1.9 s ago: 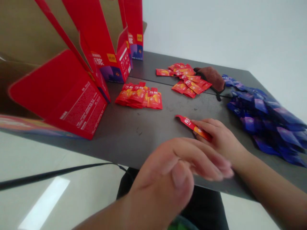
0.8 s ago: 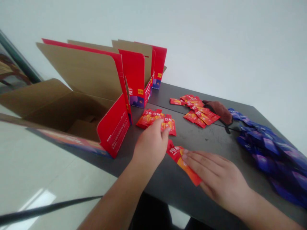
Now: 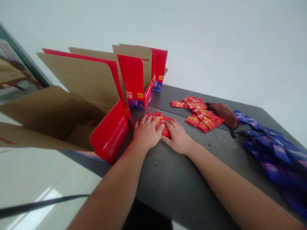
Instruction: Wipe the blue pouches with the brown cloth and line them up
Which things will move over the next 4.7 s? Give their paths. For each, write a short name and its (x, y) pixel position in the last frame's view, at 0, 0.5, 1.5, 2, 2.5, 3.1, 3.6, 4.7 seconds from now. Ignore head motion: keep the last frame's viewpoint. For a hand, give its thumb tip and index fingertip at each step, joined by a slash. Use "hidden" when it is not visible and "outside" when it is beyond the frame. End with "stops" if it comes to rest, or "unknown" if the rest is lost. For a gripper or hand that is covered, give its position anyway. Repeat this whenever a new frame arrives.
bunch of red pouches: (210, 119) (210, 119) (211, 120) (211, 122) (212, 123) (211, 126) (226, 132) (240, 133)
small bunch of red pouches: (198, 123) (198, 123) (198, 123) (198, 123) (198, 123) (197, 123) (207, 130) (220, 124)
left hand: (162, 124)/(158, 118) (165, 124)/(162, 115) (174, 130)/(173, 123) (174, 132)/(174, 124) (175, 135)/(177, 128) (201, 127)/(195, 120) (204, 131)/(199, 124) (220, 128)/(215, 123)
right hand: (159, 136)/(163, 123) (180, 127)/(189, 112) (210, 117)/(211, 116) unknown

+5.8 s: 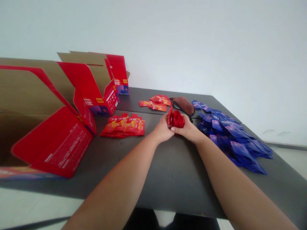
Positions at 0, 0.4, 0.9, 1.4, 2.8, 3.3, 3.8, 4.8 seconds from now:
bunch of red pouches: (177, 120) (178, 120) (182, 123) (179, 124) (135, 115) (133, 116) (133, 125) (157, 129)
small bunch of red pouches: (170, 117) (172, 120) (174, 117) hidden (116, 119) (114, 120) (114, 120) (118, 124)
left hand: (182, 123)/(180, 117) (185, 128)/(185, 122) (186, 124)/(185, 118) unknown
right hand: (170, 128)/(173, 116) (171, 129)/(174, 115) (173, 122)/(175, 119) (174, 118)/(174, 118) (121, 107)/(123, 105) (116, 117)/(120, 117) (122, 111)/(124, 116) (148, 127)/(150, 123)

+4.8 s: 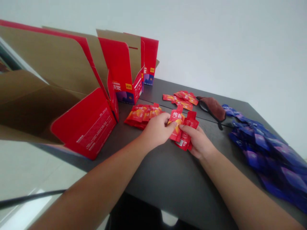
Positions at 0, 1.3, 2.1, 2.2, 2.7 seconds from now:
bunch of red pouches: (188, 131) (185, 122) (200, 137) (192, 137) (153, 112)
red pouch: hidden hidden (155, 104) (145, 105) (140, 108)
left hand: (176, 123)/(174, 125) (177, 127)/(177, 124) (155, 103)/(153, 104) (145, 103)/(142, 99) (139, 109)/(136, 103)
right hand: (178, 126)/(179, 122) (171, 113)/(178, 117) (207, 117)/(192, 121) (191, 122)/(188, 124) (150, 100)/(157, 96)

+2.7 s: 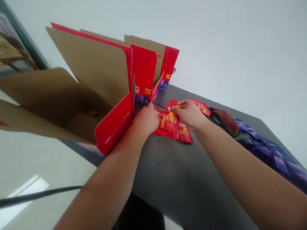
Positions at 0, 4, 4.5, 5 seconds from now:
red pouch: (156, 113) (153, 119) stops
left hand: (155, 114)/(153, 108) (209, 161)/(207, 159) (208, 161)/(207, 159) (210, 157)/(209, 155)

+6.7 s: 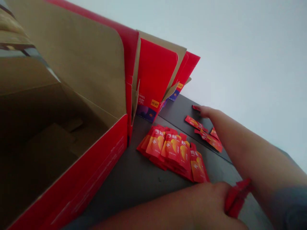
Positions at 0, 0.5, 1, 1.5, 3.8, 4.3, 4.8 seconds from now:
bunch of red pouches: (237, 197) (242, 203) outside outside hidden (229, 225) hidden
red pouch: (197, 109) (189, 118) (170, 138) (166, 138) (163, 136) stops
red pouch: (212, 142) (212, 142) hidden hidden (179, 148) (184, 153) (181, 150)
left hand: outside/(234, 217) outside/(235, 220) outside outside unknown

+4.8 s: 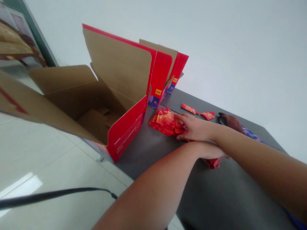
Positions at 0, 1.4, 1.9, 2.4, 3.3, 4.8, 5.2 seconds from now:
bunch of red pouches: hidden (217, 158) (220, 156) (217, 154) (230, 176) stops
red pouch: (189, 109) (189, 109) (189, 109) (187, 107) (205, 126) (192, 131) (192, 131)
right hand: (177, 139)/(173, 117) (184, 110)/(184, 113) (196, 113)/(194, 112) (186, 114)/(186, 110) (213, 127)/(208, 126) (203, 116)/(205, 116) (205, 115)/(205, 114)

